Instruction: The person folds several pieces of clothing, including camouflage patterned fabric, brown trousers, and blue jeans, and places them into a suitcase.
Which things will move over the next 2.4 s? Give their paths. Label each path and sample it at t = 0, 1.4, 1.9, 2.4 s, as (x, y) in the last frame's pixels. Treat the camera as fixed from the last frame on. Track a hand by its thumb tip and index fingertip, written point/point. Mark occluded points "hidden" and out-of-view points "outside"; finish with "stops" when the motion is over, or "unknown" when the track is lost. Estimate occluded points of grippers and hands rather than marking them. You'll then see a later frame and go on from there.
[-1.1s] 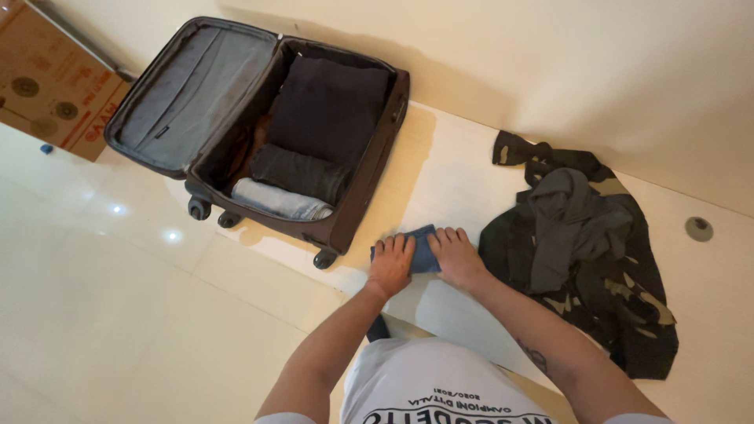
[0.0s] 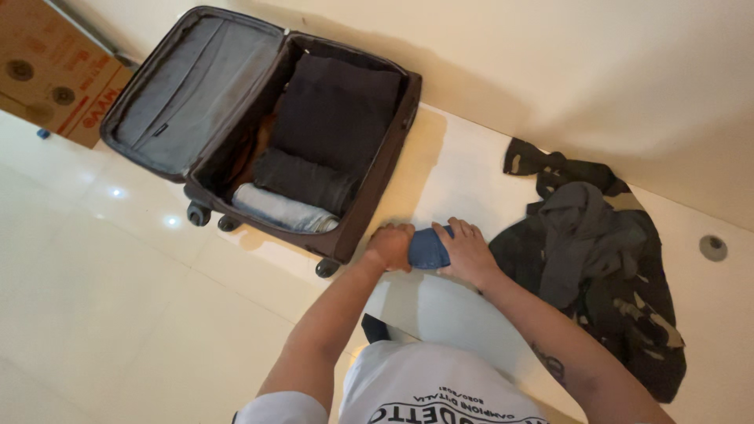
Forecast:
folded blue jeans: (426, 249) (432, 238) (424, 264) (418, 283)
left hand: (406, 271)/(408, 237) (426, 267)/(404, 230) (430, 286)/(409, 264) (424, 310)/(400, 278)
right hand: (441, 274)/(434, 223) (443, 256)/(468, 207) (432, 250)/(462, 235) (415, 278)/(420, 264)

